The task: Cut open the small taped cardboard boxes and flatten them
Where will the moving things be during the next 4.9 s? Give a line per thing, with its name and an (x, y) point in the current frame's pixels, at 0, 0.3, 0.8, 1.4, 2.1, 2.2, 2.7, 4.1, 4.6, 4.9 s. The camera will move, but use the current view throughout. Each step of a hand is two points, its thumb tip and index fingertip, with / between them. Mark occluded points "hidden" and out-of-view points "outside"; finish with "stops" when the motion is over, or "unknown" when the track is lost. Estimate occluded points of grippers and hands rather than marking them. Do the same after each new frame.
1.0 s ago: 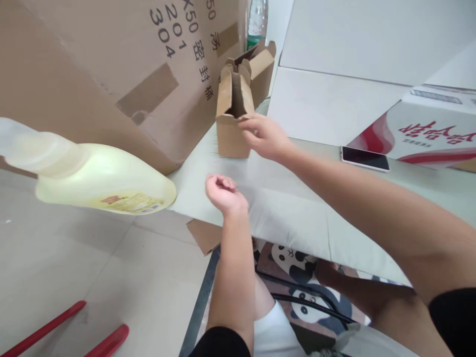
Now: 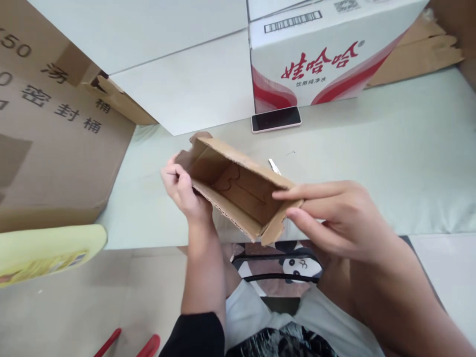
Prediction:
small taped cardboard box: (234, 188) (242, 178) (238, 183) (236, 192) (233, 189) (233, 189) (233, 198) (202, 145) (251, 171) (235, 177)
left hand: (181, 173)/(182, 179) (176, 182)/(175, 181) (196, 177)/(173, 168) (199, 178)/(206, 167) (197, 179)/(205, 169) (197, 179)/(205, 169) (205, 187)/(215, 172) (168, 187)/(202, 180) (233, 198)/(230, 214) (205, 187)/(204, 173)
right hand: (288, 209)/(305, 238) (277, 191)/(272, 187) (275, 187)/(269, 165) (269, 222)/(248, 202) (261, 216)/(246, 206) (261, 215)/(246, 206) (262, 220)/(248, 213) (267, 205)/(243, 180) (270, 191)/(257, 171) (257, 210)/(241, 184)

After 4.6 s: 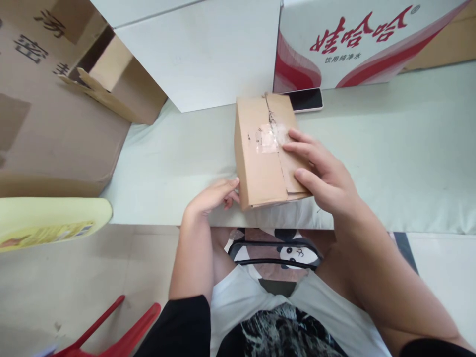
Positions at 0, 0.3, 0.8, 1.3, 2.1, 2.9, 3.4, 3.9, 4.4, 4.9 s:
small taped cardboard box: (269, 151) (254, 155) (246, 162) (248, 162) (278, 173) (268, 173) stops
white utility knife: (294, 151) (294, 151) (300, 161) (312, 155) (367, 170) (333, 188) (336, 189) (339, 191) (350, 198) (348, 195)
left hand: (242, 181)/(238, 197) (216, 165)/(215, 151) (226, 178)/(239, 169) (225, 179)/(240, 170) (267, 205)/(278, 182) stops
right hand: (292, 172)/(276, 151) (273, 192)/(256, 164) (298, 170)/(299, 157) (309, 154)/(300, 141) (350, 153)/(323, 143) (287, 173)/(280, 167) (290, 174)/(281, 169) (289, 177)/(281, 173) (294, 181)/(288, 181) (293, 183)/(286, 183)

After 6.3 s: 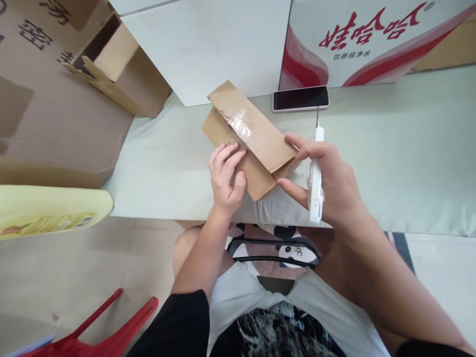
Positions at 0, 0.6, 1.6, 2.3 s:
small taped cardboard box: (249, 141) (259, 148) hidden (248, 146)
white utility knife: (317, 174) (325, 173) (321, 162) (334, 159)
left hand: (241, 173)/(244, 152) (262, 196)/(265, 168) unknown
right hand: (276, 183)/(292, 164) (296, 159)/(295, 155) (297, 160)/(304, 147) (300, 160)/(311, 147)

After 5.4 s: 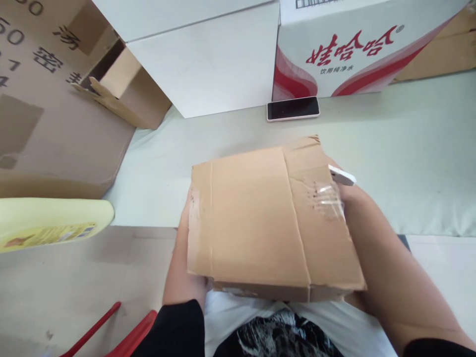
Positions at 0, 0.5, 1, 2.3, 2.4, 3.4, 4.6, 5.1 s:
small taped cardboard box: (268, 220) (259, 199) (250, 179) (227, 136) (228, 135) (233, 143) (359, 8) hidden
white utility knife: (341, 176) (341, 164) (326, 168) (314, 184) (315, 182) (323, 173) (404, 164) outside
right hand: (300, 181)/(301, 166) (296, 161)/(300, 160) (290, 170)/(294, 165) (273, 186)/(280, 188) (274, 182)/(281, 184) (287, 163)/(295, 170) (375, 126)/(371, 142) outside

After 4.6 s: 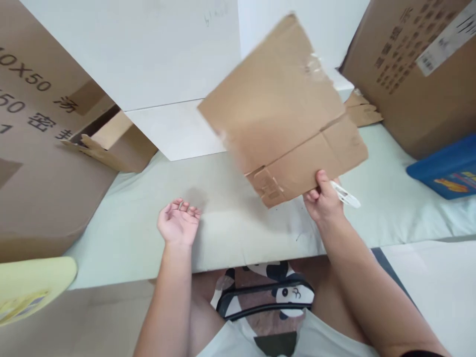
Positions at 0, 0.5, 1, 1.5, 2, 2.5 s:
small taped cardboard box: (286, 114) (398, 80) (368, 72) (313, 128) stops
white utility knife: (344, 194) outside (426, 96) (376, 107) (262, 112) hidden
left hand: (171, 206)/(177, 205) (177, 200)/(185, 200) (178, 198)/(184, 203) (175, 198)/(181, 203) (168, 204)/(177, 210) (155, 213)/(154, 235)
right hand: (317, 171)/(322, 178) (475, 126)/(461, 142) (406, 71)/(389, 101) (359, 111)/(354, 111) (247, 116)/(242, 116) unknown

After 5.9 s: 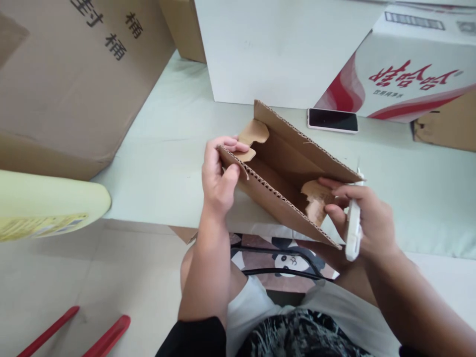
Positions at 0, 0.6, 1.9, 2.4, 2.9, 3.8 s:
small taped cardboard box: (286, 178) (399, 187) outside (445, 186) (418, 183) (404, 181)
white utility knife: (354, 223) (439, 212) (468, 211) (427, 204) (437, 215) (457, 239)
left hand: (239, 166)/(236, 147) (298, 163)/(284, 128) unknown
right hand: (322, 209)/(331, 202) (398, 200)/(400, 189) (409, 198)/(427, 189) (394, 186)/(396, 181) unknown

